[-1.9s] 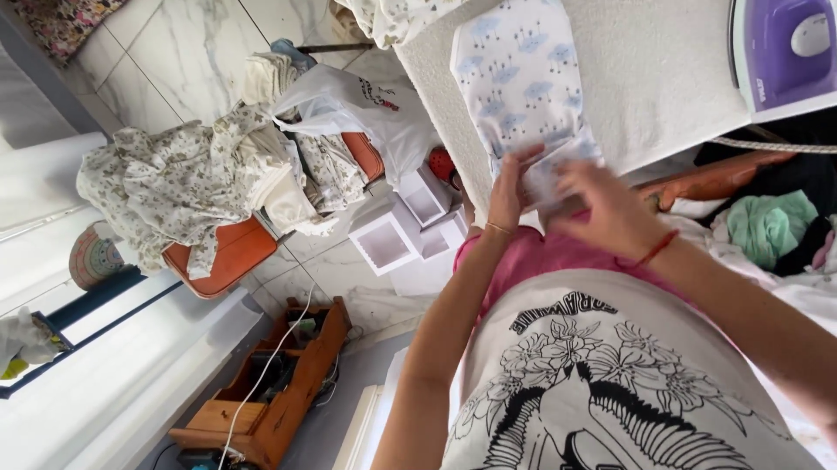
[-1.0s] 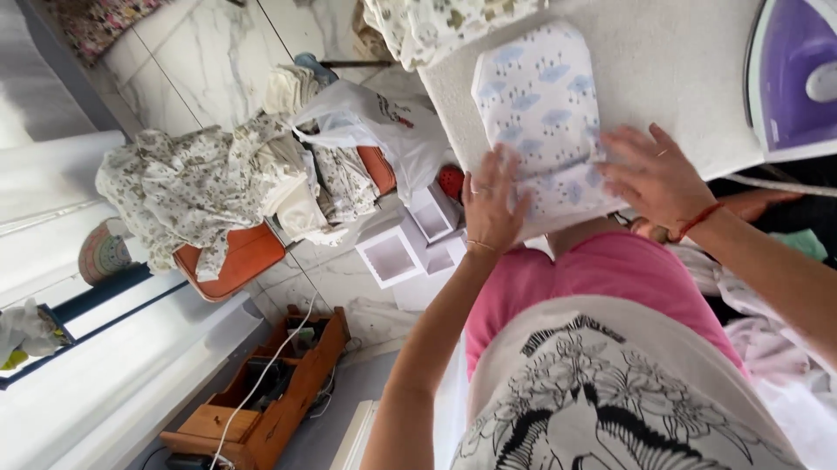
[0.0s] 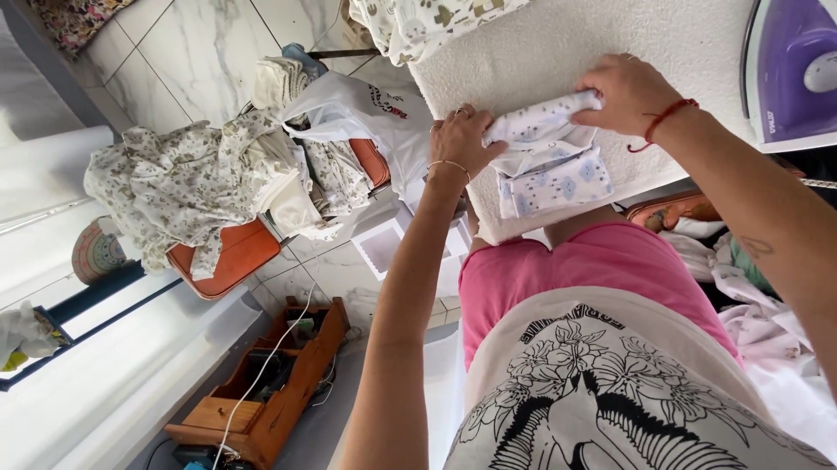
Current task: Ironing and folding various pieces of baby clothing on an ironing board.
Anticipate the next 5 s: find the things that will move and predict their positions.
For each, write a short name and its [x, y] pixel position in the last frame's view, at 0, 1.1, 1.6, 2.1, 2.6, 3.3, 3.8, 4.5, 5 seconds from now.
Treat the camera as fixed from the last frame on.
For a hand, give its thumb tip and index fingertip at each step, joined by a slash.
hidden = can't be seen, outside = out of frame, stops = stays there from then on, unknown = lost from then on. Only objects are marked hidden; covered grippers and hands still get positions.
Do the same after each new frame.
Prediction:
white baby garment with blue clouds: [549, 150] outside outside outside outside outside hidden hidden hidden
white baby onesie with green print: hidden hidden hidden hidden hidden hidden [211, 185] [60, 264] [326, 297]
right hand: [571, 125]/[578, 101] outside outside outside outside outside [402, 161]/[387, 139] [214, 283]/[169, 241] [421, 235]/[400, 216]

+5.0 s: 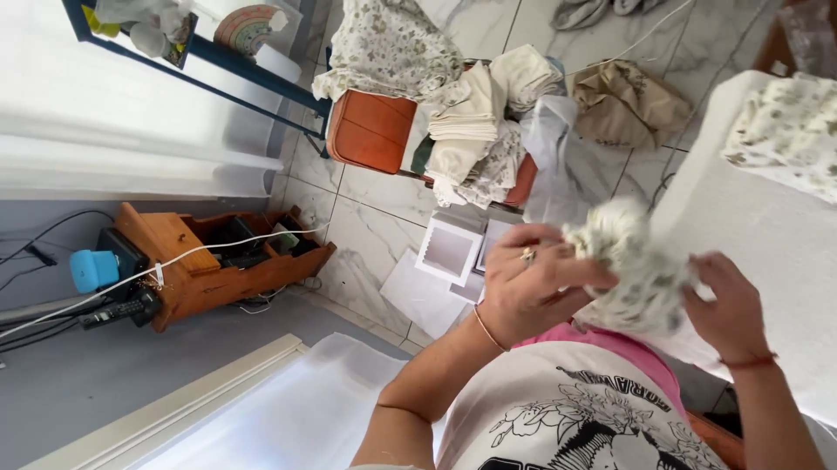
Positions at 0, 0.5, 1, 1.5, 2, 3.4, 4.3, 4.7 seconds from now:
purple and white iron: outside outside outside outside outside [757, 274] outside outside
white baby onesie with green print: [630, 268] [834, 365] [821, 299] [798, 301] [759, 287] [732, 282] [748, 289] [771, 292]
left hand: [591, 254]/[609, 266] [723, 257]/[712, 262] [767, 284]/[819, 263] [629, 288]/[620, 284] [629, 275]/[619, 288] [609, 280]/[612, 287] [612, 278]/[611, 289] [649, 235]/[636, 228]
right hand: [675, 287]/[677, 260] outside [816, 385]/outside outside outside [735, 281]/[753, 261] outside outside

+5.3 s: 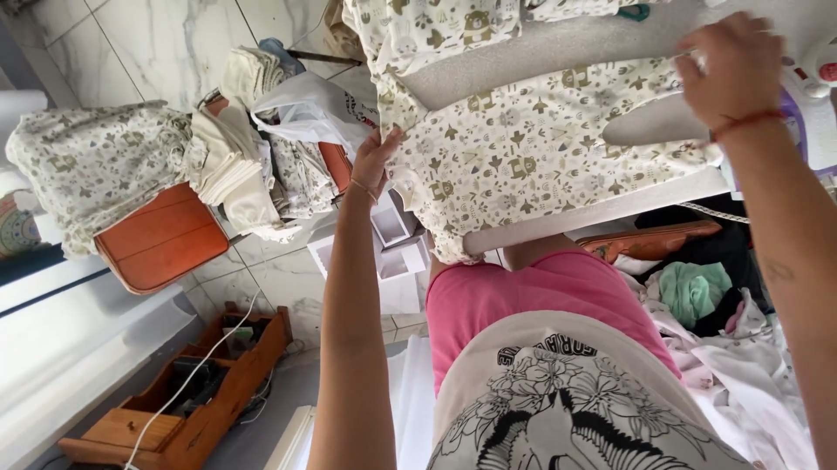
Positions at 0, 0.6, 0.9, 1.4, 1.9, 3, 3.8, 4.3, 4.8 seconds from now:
purple and white iron: [785, 137] [785, 137] [785, 137] [779, 91] [649, 59] [740, 155] [700, 165] stops
white baby onesie with green print: [517, 150] [519, 148] [522, 149] [516, 144] [516, 151] [521, 152] [490, 165] [521, 149] [520, 160]
left hand: [398, 133]/[397, 138] [588, 132]/[598, 95] [609, 122]/[629, 83] [683, 134]/[706, 60] [469, 198]/[471, 193] [403, 138]/[409, 133] [375, 202]/[390, 198] [446, 246]/[452, 259] [431, 243]/[416, 230]
right hand: [678, 58]/[681, 46] [726, 62]/[727, 34] [759, 71]/[766, 29] [780, 96]/[829, 65] [639, 99]/[608, 77] [759, 140]/[786, 98] [636, 69]/[646, 62] [696, 155]/[674, 156] [670, 157]/[664, 153]

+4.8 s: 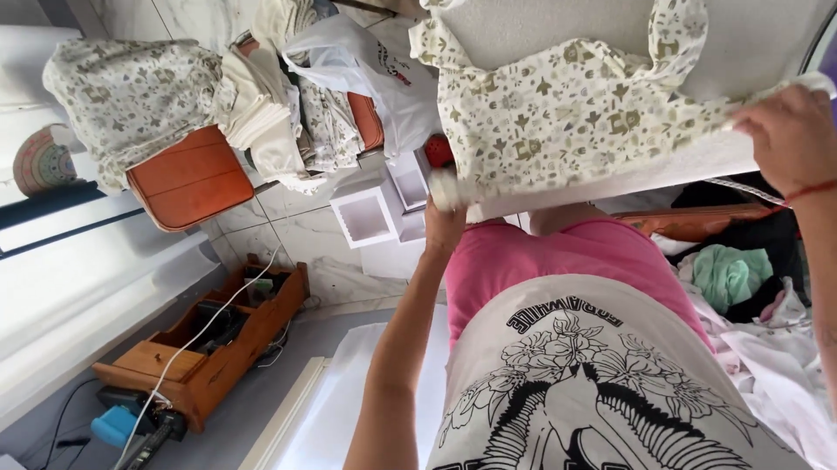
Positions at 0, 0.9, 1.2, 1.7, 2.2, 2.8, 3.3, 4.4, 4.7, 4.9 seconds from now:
white baby onesie with green print: [562, 120] [560, 104] [560, 102] [559, 101] [563, 109] [570, 106] [577, 114] [648, 96] [654, 117] [641, 100]
left hand: [462, 201]/[447, 186] [482, 180]/[493, 174] [475, 177]/[485, 176] [472, 182]/[476, 179] [452, 64]/[442, 80] [422, 51]/[418, 54] [467, 151]/[437, 120] [611, 71]/[620, 54] [750, 45]/[765, 17] [741, 25]/[737, 37]
right hand: [736, 120]/[730, 115] [544, 148]/[558, 126] [540, 149]/[559, 142] [506, 167]/[504, 115] [691, 28]/[698, 12] [716, 3]/[719, 2] [725, 66]/[714, 51] [741, 119]/[775, 113] [763, 84]/[771, 102] [749, 141]/[763, 108]

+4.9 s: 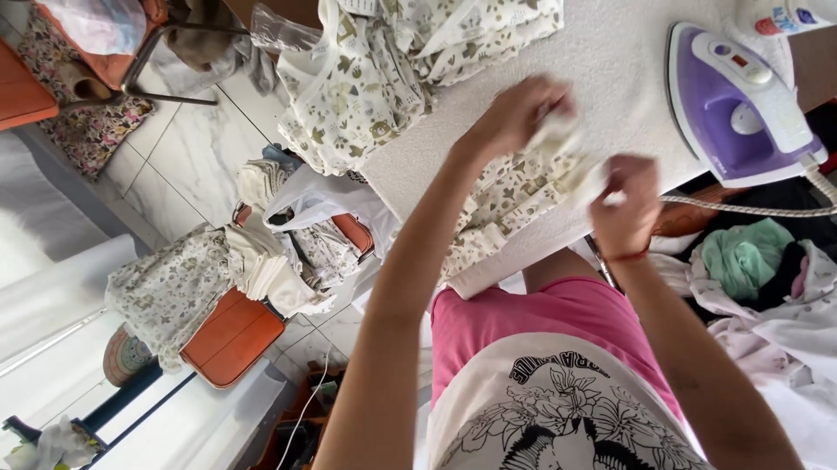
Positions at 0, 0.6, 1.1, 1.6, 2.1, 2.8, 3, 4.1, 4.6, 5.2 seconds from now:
white baby onesie with green print: [513, 189] [468, 216] [502, 201] [510, 193] [502, 195] [508, 197] [466, 139] [336, 120] hidden hidden
white baby onesie with green print: [170, 287] [170, 287] [170, 287] [170, 287] [170, 287] [170, 287] [170, 287] [170, 287] [180, 308] [176, 304]
left hand: [561, 110]/[561, 120] [400, 237]/[385, 235] [500, 209]/[478, 188] [505, 166]/[489, 145] [489, 161]/[483, 160] [483, 159]/[484, 170] [409, 123]/[403, 105] [334, 276]/[333, 270] [156, 357]/[172, 355] [149, 365]/[165, 367]
right hand: [619, 189]/[607, 169] [448, 232]/[438, 201] [523, 174]/[525, 181] [547, 211]/[553, 204] [540, 224]/[549, 205] [532, 185]/[537, 169] [507, 97]/[604, 33] unknown

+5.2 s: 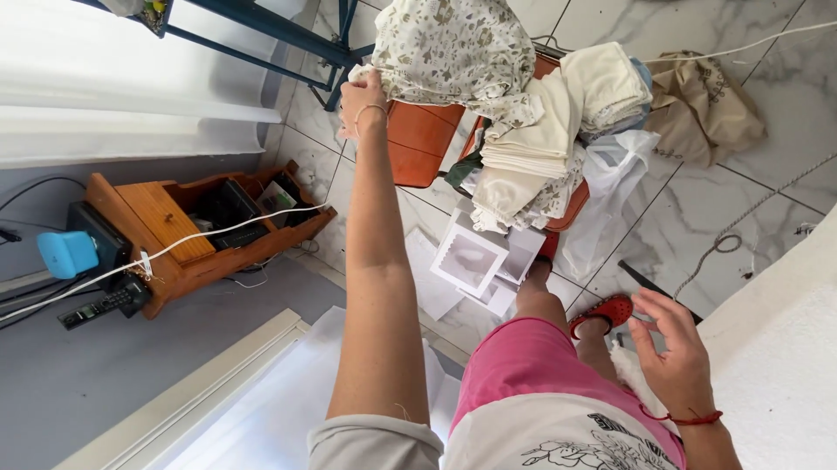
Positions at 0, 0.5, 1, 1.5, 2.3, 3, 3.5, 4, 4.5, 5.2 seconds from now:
white baby onesie with green print: [447, 52] [433, 48] [450, 51] [468, 37] [714, 332] outside outside outside outside outside
left hand: [373, 69]/[369, 89] [348, 56]/[352, 62] [401, 52]/[381, 58] [427, 18]/outside [615, 284]/[644, 215] [776, 461]/[803, 403] [692, 397]/[684, 369] [692, 396]/[677, 400] [694, 410]/[685, 416] [694, 386]/[683, 377]
right hand: [635, 324]/[631, 299] [631, 327]/[630, 301] [621, 329]/[619, 304] [629, 309]/[629, 286] [737, 422]/[713, 438] unknown

